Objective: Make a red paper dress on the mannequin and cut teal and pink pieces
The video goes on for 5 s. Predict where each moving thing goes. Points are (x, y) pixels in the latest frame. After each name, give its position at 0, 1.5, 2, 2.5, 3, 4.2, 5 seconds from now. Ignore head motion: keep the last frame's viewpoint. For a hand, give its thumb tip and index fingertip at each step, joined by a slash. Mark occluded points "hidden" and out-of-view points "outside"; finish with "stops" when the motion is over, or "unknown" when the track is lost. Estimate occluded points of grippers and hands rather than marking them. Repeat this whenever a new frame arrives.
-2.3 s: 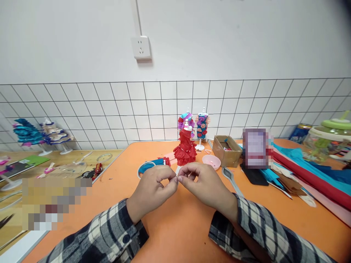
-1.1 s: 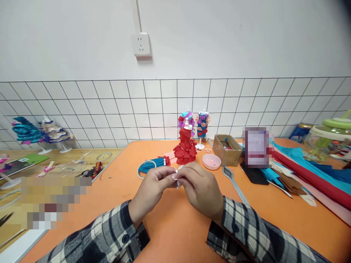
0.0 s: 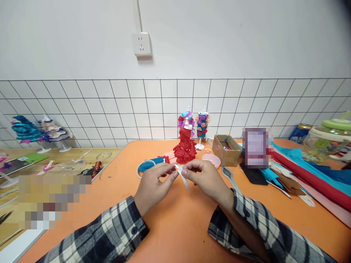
white double-sided tape strip: (182, 175) (177, 182) (175, 182) (178, 177) (178, 177) (178, 181) (179, 180)
left hand: (175, 172)/(178, 167) (178, 176)/(175, 182) (176, 169)/(176, 175) (175, 172)/(175, 179) (177, 175)/(177, 180) (181, 177)/(178, 180) (182, 178)/(179, 180)
right hand: (182, 171)/(183, 175) (176, 177)/(179, 178) (181, 173)/(181, 168) (178, 176)/(180, 179) (179, 175)/(179, 178) (181, 181)/(177, 183) (181, 180)/(177, 181)

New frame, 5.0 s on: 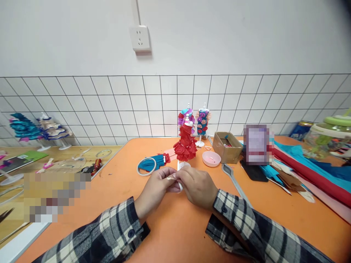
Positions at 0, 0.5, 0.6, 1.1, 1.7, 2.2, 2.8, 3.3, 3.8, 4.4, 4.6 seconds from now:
white double-sided tape strip: (179, 178) (179, 176) (178, 176) (180, 175) (179, 171) (178, 178) (179, 175) (179, 168) (179, 168) (181, 183) (179, 175)
left hand: (182, 175)/(179, 177) (180, 170)/(178, 168) (180, 170)/(178, 168) (176, 169)/(176, 168) (180, 173)/(178, 174) (180, 175)/(178, 176) (178, 171)/(176, 171) (176, 169)/(179, 171) (180, 173)/(179, 176) (180, 180)/(181, 180) (179, 174)/(179, 178)
right hand: (181, 177)/(177, 178) (180, 171)/(182, 169) (180, 171)/(183, 168) (180, 172)/(189, 165) (179, 173)/(187, 166) (180, 175)/(178, 177) (178, 173)/(179, 174) (180, 169)/(181, 172) (180, 171)/(180, 175) (181, 179)/(178, 181) (181, 172)/(180, 175)

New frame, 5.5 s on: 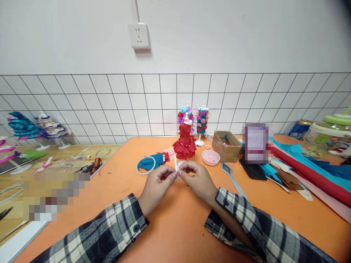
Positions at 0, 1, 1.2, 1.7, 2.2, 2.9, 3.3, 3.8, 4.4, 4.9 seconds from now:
white double-sided tape strip: (177, 167) (178, 167) (177, 168) (177, 172) (176, 174) (176, 180) (176, 180) (177, 173) (175, 176) (175, 173)
left hand: (177, 173)/(177, 178) (178, 171)/(177, 176) (179, 175)/(177, 178) (178, 174)/(177, 176) (176, 174)/(175, 179) (177, 174)/(179, 178) (177, 173)/(178, 178) (178, 172)/(177, 177) (179, 174)/(178, 176) (178, 175)/(174, 172)
right hand: (178, 172)/(179, 175) (181, 169)/(181, 175) (180, 172)/(180, 176) (180, 178)/(176, 177) (181, 167)/(183, 172) (177, 179)/(181, 174) (178, 180)/(184, 159) (183, 172)/(180, 172) (179, 178)/(177, 179) (178, 175)/(181, 165)

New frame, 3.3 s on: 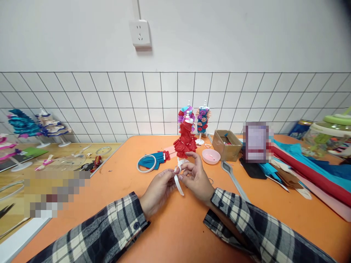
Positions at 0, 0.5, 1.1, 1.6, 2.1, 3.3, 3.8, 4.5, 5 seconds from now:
white double-sided tape strip: (177, 178) (178, 171) (175, 174) (176, 171) (175, 177) (178, 178) stops
left hand: (178, 171)/(178, 176) (179, 170)/(178, 175) (179, 172)/(179, 175) (178, 173)/(174, 170) (177, 174)/(173, 170) (181, 179)/(177, 176) (181, 180)/(176, 177) (178, 178)/(174, 173) (180, 180)/(176, 175)
right hand: (179, 178)/(185, 158) (183, 170)/(180, 171) (179, 177)/(178, 177) (178, 173)/(182, 163) (182, 169)/(184, 162) (179, 180)/(179, 180) (178, 181)/(179, 179) (178, 180)/(183, 173) (179, 181)/(180, 182)

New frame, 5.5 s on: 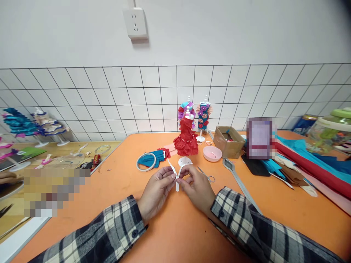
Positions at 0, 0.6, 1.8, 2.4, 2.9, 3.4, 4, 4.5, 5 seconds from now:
left hand: (177, 176)/(173, 169) (181, 181)/(177, 172) (177, 176)/(178, 183) (180, 178)/(178, 181) (181, 178)/(179, 182) (181, 179)/(179, 186) (179, 178)/(180, 184) stops
right hand: (179, 180)/(181, 176) (180, 182)/(180, 183) (182, 176)/(182, 177) (181, 177)/(181, 176) (181, 176)/(182, 176) (179, 180)/(181, 183) (181, 182)/(180, 183) (180, 177)/(179, 176) (178, 177)/(180, 178)

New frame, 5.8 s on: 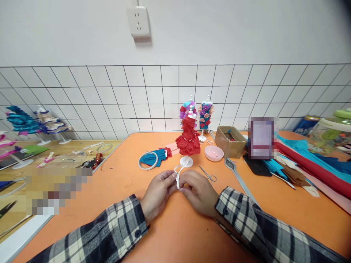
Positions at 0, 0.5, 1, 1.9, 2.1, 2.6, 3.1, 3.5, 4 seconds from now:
white double-sided tape strip: (178, 178) (156, 166) (163, 169) (160, 168) (160, 168) (161, 169) (160, 169) (159, 165) (157, 166)
white tape backing strip: hidden (224, 168) (243, 165) (234, 169) (230, 169) (230, 169) (231, 169) (233, 170) (241, 174)
mannequin with red paper dress: (188, 138) (188, 138) (186, 141) (167, 211) stops
left hand: (179, 173)/(177, 175) (157, 165)/(156, 164) (156, 169)/(151, 180) (166, 171)/(160, 171) (167, 171)/(160, 171) (167, 173)/(161, 172) (167, 172)/(161, 172) (164, 167)/(158, 170) (163, 166)/(156, 172)
right hand: (181, 189)/(180, 191) (227, 166)/(231, 175) (244, 160)/(248, 169) (230, 167)/(240, 178) (240, 168)/(245, 174) unknown

